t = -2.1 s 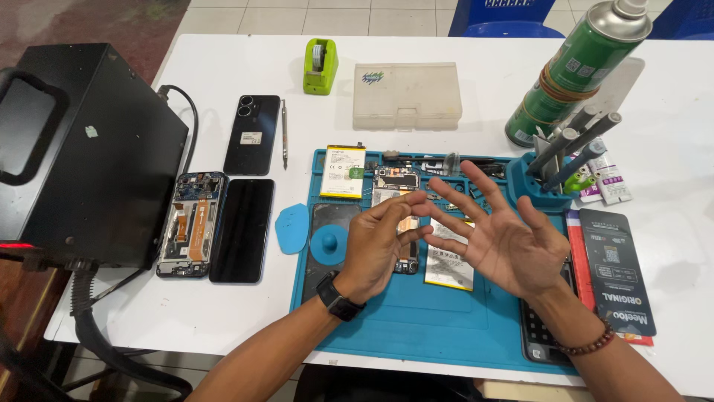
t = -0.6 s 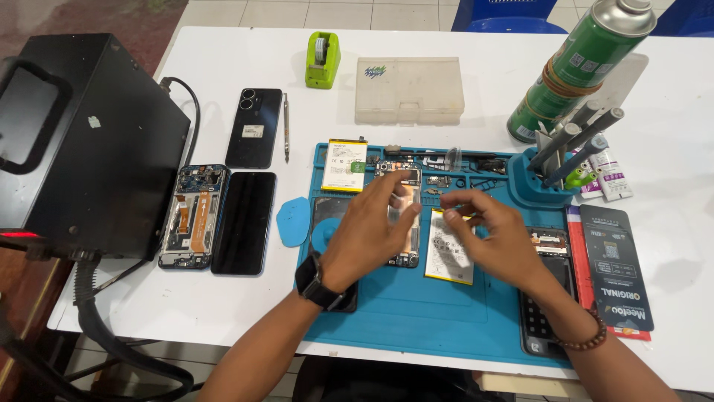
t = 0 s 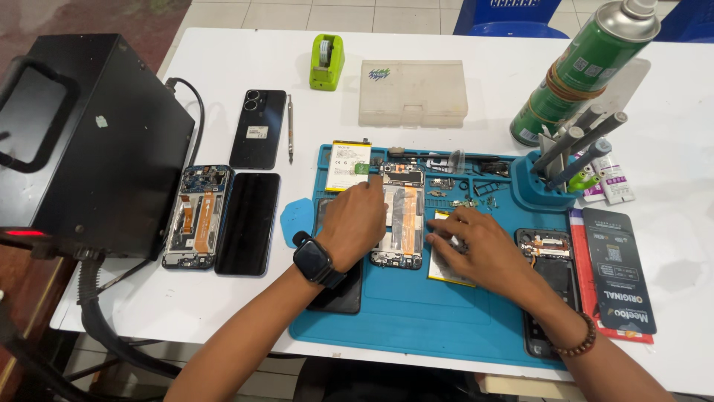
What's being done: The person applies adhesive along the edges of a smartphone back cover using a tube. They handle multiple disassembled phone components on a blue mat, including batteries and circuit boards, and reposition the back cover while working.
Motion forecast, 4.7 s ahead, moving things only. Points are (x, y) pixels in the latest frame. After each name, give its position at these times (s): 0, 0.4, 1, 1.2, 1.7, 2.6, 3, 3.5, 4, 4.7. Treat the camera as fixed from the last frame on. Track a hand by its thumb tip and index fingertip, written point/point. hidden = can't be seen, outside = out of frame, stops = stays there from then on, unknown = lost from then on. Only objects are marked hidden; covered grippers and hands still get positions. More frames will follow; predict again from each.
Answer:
phone mid-frame chassis: (398, 217) (402, 218) (426, 205) (431, 212) (448, 214) (444, 216) (421, 206) (406, 198) (414, 211) (420, 236)
white battery with yellow edges: (451, 250) (451, 250) (451, 250) (451, 250) (451, 250) (451, 250) (451, 250) (454, 245) (481, 226) (492, 182)
left hand: (383, 207)/(373, 198) (383, 203)/(374, 177) (411, 203)/(415, 196) (431, 213)/(424, 179) (423, 204)/(413, 154) (418, 198)/(417, 167) (407, 193)/(410, 169) (389, 184)/(399, 169) (398, 192)/(411, 177) (410, 210)/(426, 201)
right hand: (433, 243)/(430, 225) (434, 234)/(431, 228) (446, 226)/(443, 190) (437, 246)/(451, 174) (484, 216)/(455, 184) (465, 209)/(449, 184) (463, 209)/(446, 180) (428, 254)/(479, 192) (457, 247)/(517, 180) (485, 188)/(509, 179)

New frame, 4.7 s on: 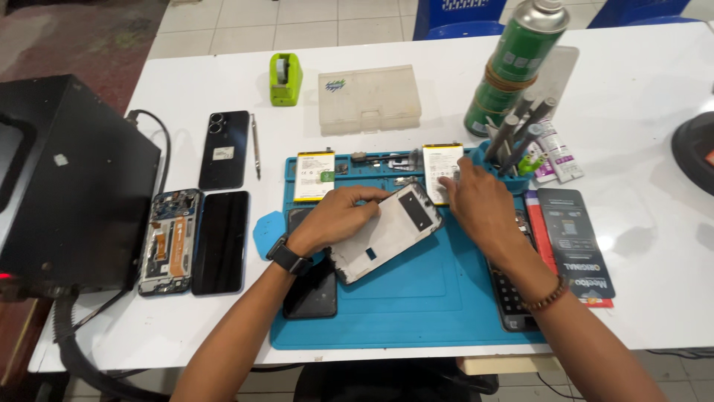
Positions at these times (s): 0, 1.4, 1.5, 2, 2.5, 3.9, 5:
phone mid-frame chassis: (385, 232) (396, 247) stops
white and purple glue tube: (560, 157) (559, 155) (471, 180) (418, 176) (421, 188) (471, 150) (425, 219)
black phone screen with blue suction cup: (311, 266) (311, 266) (311, 266) (307, 257) (299, 250) (281, 168) (275, 166)
small black tube cap: hidden hidden (394, 184) (362, 189) (366, 197) (403, 139) (374, 236)
left hand: (372, 208)/(388, 199) (352, 217)/(356, 201) (342, 219)/(345, 204) (344, 292)/(277, 241) (324, 283)/(269, 239) (306, 184)/(259, 157) (377, 253)/(376, 242)
right hand: (441, 179)/(463, 169) (593, 160)/(600, 154) (510, 180)/(511, 174) (441, 170)/(439, 160) (444, 185)/(443, 177) (506, 152)/(495, 142) (453, 200)/(436, 200)

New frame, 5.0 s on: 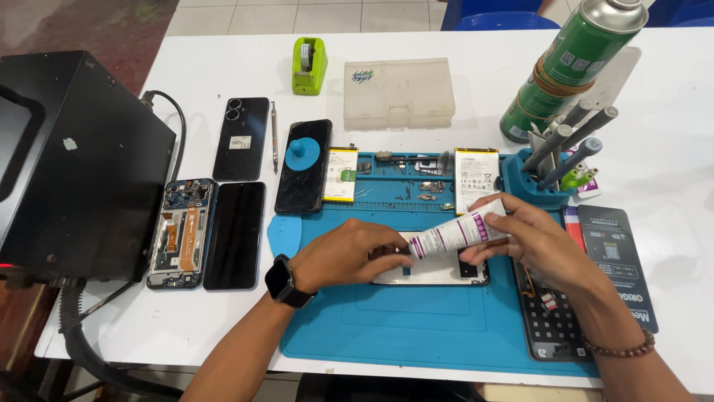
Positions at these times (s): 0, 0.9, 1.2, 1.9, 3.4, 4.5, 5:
phone mid-frame chassis: (433, 266) (433, 266) (433, 266) (433, 266) (433, 266) (423, 257) (369, 188)
white and purple glue tube: (457, 233) (455, 246) (446, 249) (474, 207) (477, 198) (481, 194) (472, 206)
small black tube cap: (403, 248) hidden hidden (352, 215) (368, 218) stops
left hand: (406, 268)/(404, 254) (396, 235)/(376, 269) (390, 237)/(381, 257) (366, 235)/(365, 206) (351, 254)/(349, 252) (403, 291)/(418, 233) (337, 189)/(387, 182)
right hand: (491, 216)/(470, 214) (468, 261)/(467, 240) (463, 263)/(463, 245) (496, 204)/(482, 192) (488, 197)/(479, 191) (484, 221)/(477, 193) (455, 240)/(459, 207)

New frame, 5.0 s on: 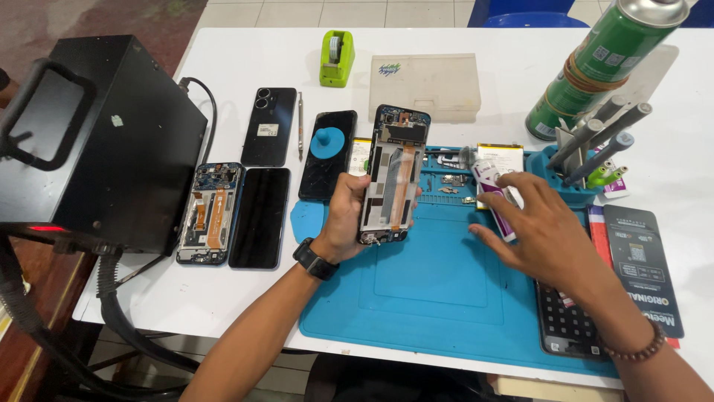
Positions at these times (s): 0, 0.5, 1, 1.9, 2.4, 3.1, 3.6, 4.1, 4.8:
phone mid-frame chassis: (394, 175) (374, 172) (372, 174) (348, 151) (342, 147) stops
left hand: (362, 174)/(412, 171) (346, 171)/(396, 163) (343, 170)/(391, 165) (322, 155)/(368, 142) (314, 150)/(363, 138) (314, 149)/(360, 136) (312, 148)/(361, 136) (310, 150)/(360, 137) (312, 146)/(364, 132)
right hand: (477, 230)/(484, 198) (380, 249)/(372, 218) (398, 245)/(380, 230) (422, 221)/(404, 213) (376, 231)/(379, 224) (394, 262)/(393, 254) (405, 248)/(401, 238) (383, 290)/(383, 283) (410, 252)/(392, 221)

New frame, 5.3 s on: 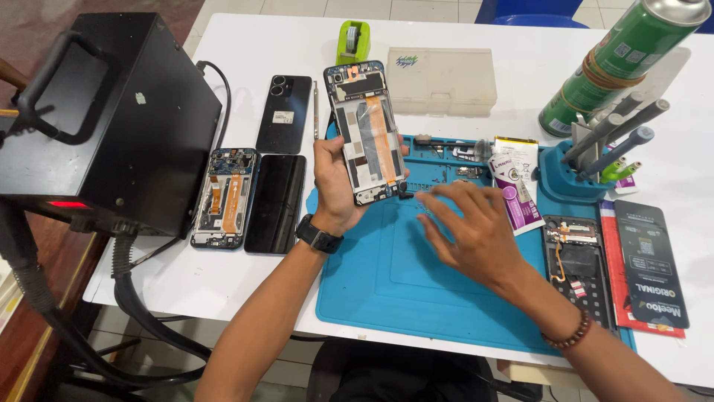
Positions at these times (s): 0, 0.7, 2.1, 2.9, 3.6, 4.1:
right hand: (421, 222)/(416, 198) (393, 217)/(384, 204) (422, 205)/(428, 190) (416, 201)/(419, 187) (419, 208)/(430, 187) (440, 194)/(425, 175)

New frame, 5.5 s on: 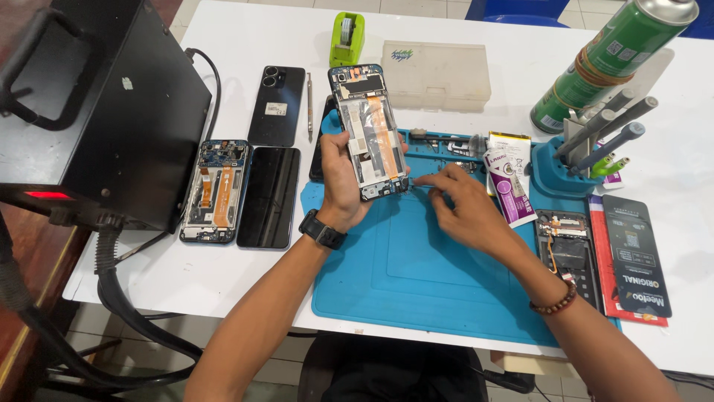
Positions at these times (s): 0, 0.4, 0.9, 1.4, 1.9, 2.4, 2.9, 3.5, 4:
phone mid-frame chassis: (369, 132) (369, 131) (397, 140) (411, 141) (416, 153) (432, 172) (438, 190) (460, 185) (421, 162)
left hand: (341, 131)/(390, 121) (342, 131)/(393, 121) (367, 139)/(422, 133) (382, 122)/(414, 126) (429, 140)/(425, 129) (442, 159)/(442, 159) (453, 163)/(437, 160) (481, 238)/(444, 125) (417, 148)/(407, 93)
right hand: (436, 196)/(419, 185) (437, 205)/(420, 187) (428, 198)/(423, 178) (442, 199)/(431, 183) (450, 203)/(446, 182) (462, 193)/(456, 192) (460, 218)/(456, 223) (490, 177)/(478, 189) (498, 216)/(529, 174)

